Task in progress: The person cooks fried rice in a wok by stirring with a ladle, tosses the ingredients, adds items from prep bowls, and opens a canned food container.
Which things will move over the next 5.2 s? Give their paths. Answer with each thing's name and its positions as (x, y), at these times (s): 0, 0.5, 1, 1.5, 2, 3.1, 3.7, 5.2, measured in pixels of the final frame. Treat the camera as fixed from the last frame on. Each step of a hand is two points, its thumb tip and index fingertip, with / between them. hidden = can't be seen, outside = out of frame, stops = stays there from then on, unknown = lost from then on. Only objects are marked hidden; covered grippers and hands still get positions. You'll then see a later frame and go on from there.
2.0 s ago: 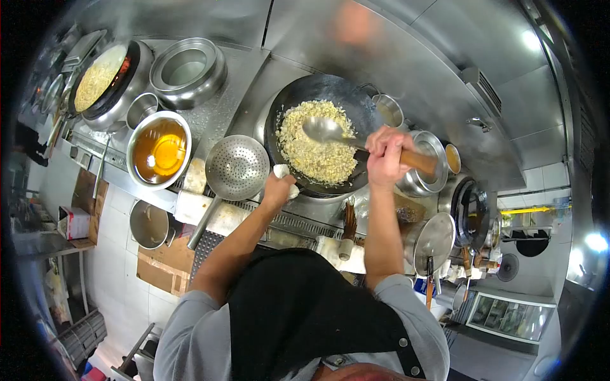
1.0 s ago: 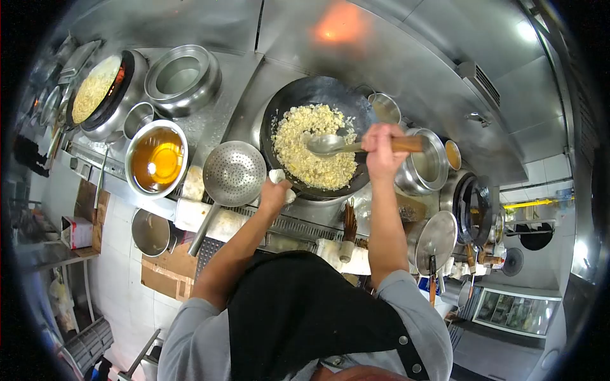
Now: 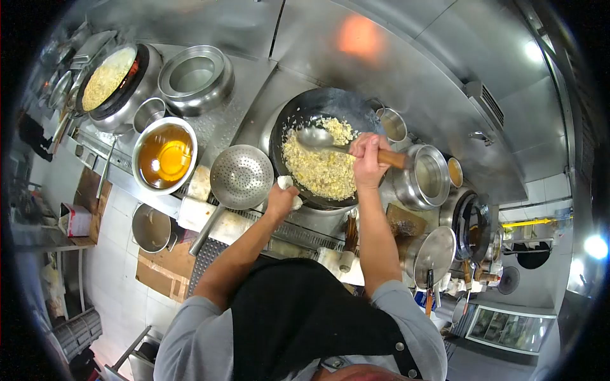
black wok with fried rice: (327, 148) (324, 155) (317, 167) (314, 168) (331, 149) (330, 148) (326, 151) (304, 193)
steel ladle with wooden handle: (349, 149) (355, 165) (371, 159) (389, 200) (365, 181) (390, 155) (366, 152) (404, 264)
small white cloth: (289, 188) (283, 198) (268, 217) (266, 217) (288, 187) (288, 188) (288, 188) (257, 245)
left hand: (295, 188)/(293, 183) (289, 200)/(288, 196) (280, 216)/(281, 211) (281, 216)/(280, 208) (298, 188)/(297, 184) (295, 188)/(292, 184) (296, 188)/(295, 188) (269, 248)/(270, 240)
right hand: (378, 135)/(367, 146) (384, 145)/(377, 158) (419, 122)/(408, 132) (438, 173)/(423, 183) (396, 174)/(387, 183) (414, 134)/(403, 143) (392, 134)/(381, 144) (454, 255)/(433, 258)

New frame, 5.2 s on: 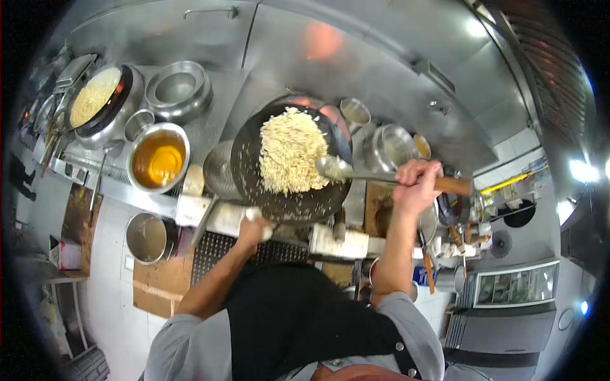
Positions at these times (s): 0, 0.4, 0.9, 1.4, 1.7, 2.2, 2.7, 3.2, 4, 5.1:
black wok with fried rice: (292, 163) (284, 198) (285, 196) (284, 197) (284, 197) (285, 198) (286, 194) (289, 162) (298, 150) (303, 138)
steel ladle with wooden handle: (388, 178) (348, 244) (346, 278) (337, 231) (349, 229) (339, 260) (329, 211) (387, 146) (382, 153) (326, 114)
small white cloth: (256, 218) (264, 265) (268, 268) (269, 269) (268, 269) (270, 270) (268, 255) (259, 213) (266, 197) (238, 232)
left hand: (268, 218)/(268, 211) (273, 259)/(271, 258) (275, 263)/(272, 260) (277, 264)/(275, 263) (276, 263)/(275, 262) (277, 265)/(276, 263) (277, 247)/(276, 244) (276, 203)/(275, 194) (278, 193)/(276, 187) (245, 240)/(238, 232)
right hand: (424, 157)/(409, 168) (367, 238)/(362, 244) (352, 272)/(350, 277) (347, 211)/(342, 220) (358, 211)/(351, 223) (343, 256)/(342, 262) (346, 201)/(343, 213) (425, 120)/(414, 131) (408, 129)/(398, 139) (343, 97)/(339, 105)

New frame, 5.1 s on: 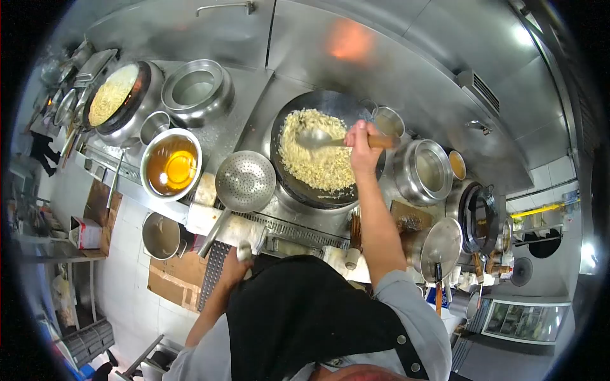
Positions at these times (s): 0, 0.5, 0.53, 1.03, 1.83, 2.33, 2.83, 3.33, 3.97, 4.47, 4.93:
steel ladle with wooden handle: (343, 142) (358, 145) (345, 147) (352, 166) (366, 151) (361, 165) (338, 154) (340, 206) (332, 205) stops
small white cloth: (244, 251) (224, 258) (223, 259) (209, 263) (217, 282) (202, 270) (190, 251) (186, 249) (249, 295) (263, 324) (270, 334)
left hand: (250, 260)/(244, 250) (213, 305)/(207, 303) (211, 302)/(206, 300) (216, 270)/(211, 262) (223, 283)/(219, 281) (208, 274)/(205, 273) (196, 260)/(196, 258) (191, 257)/(186, 255) (245, 304)/(244, 297) (257, 328)/(254, 323) (262, 339)/(262, 334)
right hand: (365, 123)/(360, 132) (368, 124)/(361, 134) (361, 127)/(354, 137) (359, 145)/(353, 158) (393, 135)/(382, 145) (373, 149)/(367, 160) (349, 137)/(343, 145) (336, 253)/(344, 251) outside outside outside

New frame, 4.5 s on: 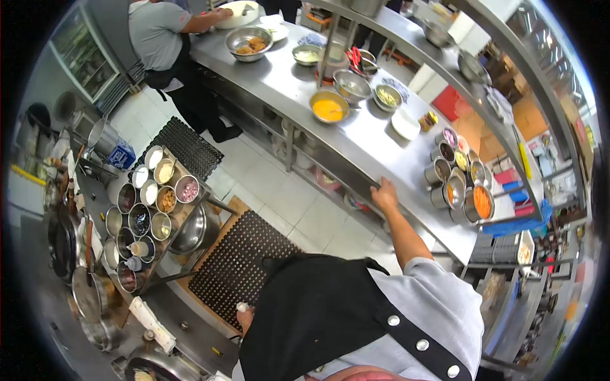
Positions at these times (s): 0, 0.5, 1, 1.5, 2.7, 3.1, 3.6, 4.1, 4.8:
small white cloth: (243, 308) (239, 299) (278, 284) (288, 313) hidden hidden hidden hidden (243, 366)
small steel scallion bowl: (387, 97) (387, 97) (387, 96) (393, 94) (95, 380) outside (152, 278) (372, 166) hidden
left hand: (250, 306)/(251, 310) (250, 294)/(249, 298) (287, 282)/(280, 283) (295, 309)/(293, 311) (322, 330)/(328, 333) (299, 332)/(305, 332) (280, 369)/(280, 370) (248, 349)/(244, 349) (248, 362)/(242, 362)
right hand: (374, 186)/(384, 175) (390, 143)/(394, 151) (392, 98)/(396, 107) (401, 102)/(400, 102) unknown

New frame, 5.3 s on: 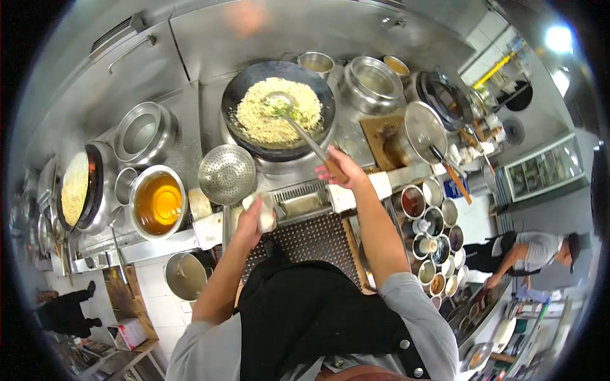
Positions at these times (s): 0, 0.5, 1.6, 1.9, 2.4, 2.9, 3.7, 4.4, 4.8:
black wok with fried rice: (278, 110) (279, 110) (282, 114) (276, 132) (279, 116) (277, 126) (278, 122) (278, 111) (278, 111)
steel ladle with wooden handle: (307, 138) (316, 128) (333, 164) (326, 168) (344, 118) (310, 162) (318, 141) (316, 79) (295, 68)
small white cloth: (261, 210) (269, 153) (273, 158) (262, 189) (259, 160) (266, 179) (259, 181) (260, 260) (339, 341)
left hand: (257, 196)/(268, 200) (273, 143)/(274, 146) (278, 151)/(278, 150) (267, 174)/(264, 172) (266, 156)/(265, 155) (271, 163)/(271, 163) (268, 171)/(266, 166) (271, 262)/(262, 257) (342, 337)/(344, 339)
right hand: (331, 149)/(323, 160) (325, 175)/(330, 151) (355, 187)/(348, 163) (344, 199)/(343, 168) (359, 152)/(359, 125) (335, 178)/(324, 159) (325, 164)/(321, 143) (324, 38)/(328, 52) (281, 39)/(278, 42)

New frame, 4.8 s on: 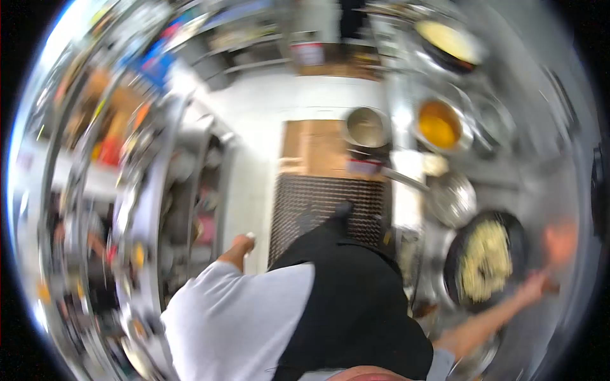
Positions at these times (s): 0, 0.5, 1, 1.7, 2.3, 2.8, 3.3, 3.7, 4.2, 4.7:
steel ladle with wooden handle: (517, 282) (516, 258) (508, 269) (518, 304) (511, 256) (524, 268) (522, 270) (511, 270) (516, 288) (520, 271)
small white cloth: (250, 237) (274, 237) (283, 216) (433, 226) (462, 241) (460, 236) (455, 234) (464, 236) stops
left hand: (252, 242)/(248, 242) (276, 244)/(272, 244) (288, 222)/(283, 218) (442, 229)/(440, 228) (469, 245)/(466, 244) (462, 238)/(463, 236) (458, 237)/(457, 237) (464, 241)/(463, 240) (471, 242)/(470, 241) (468, 244)/(469, 240)
right hand: (545, 269)/(543, 267) (550, 243)/(539, 248) (528, 261)/(529, 261) (537, 299)/(527, 303) (534, 255)/(520, 259) (557, 272)/(547, 274) (552, 281)/(542, 284) (535, 287)/(523, 288) (527, 296)/(518, 296) (528, 273)/(522, 273)

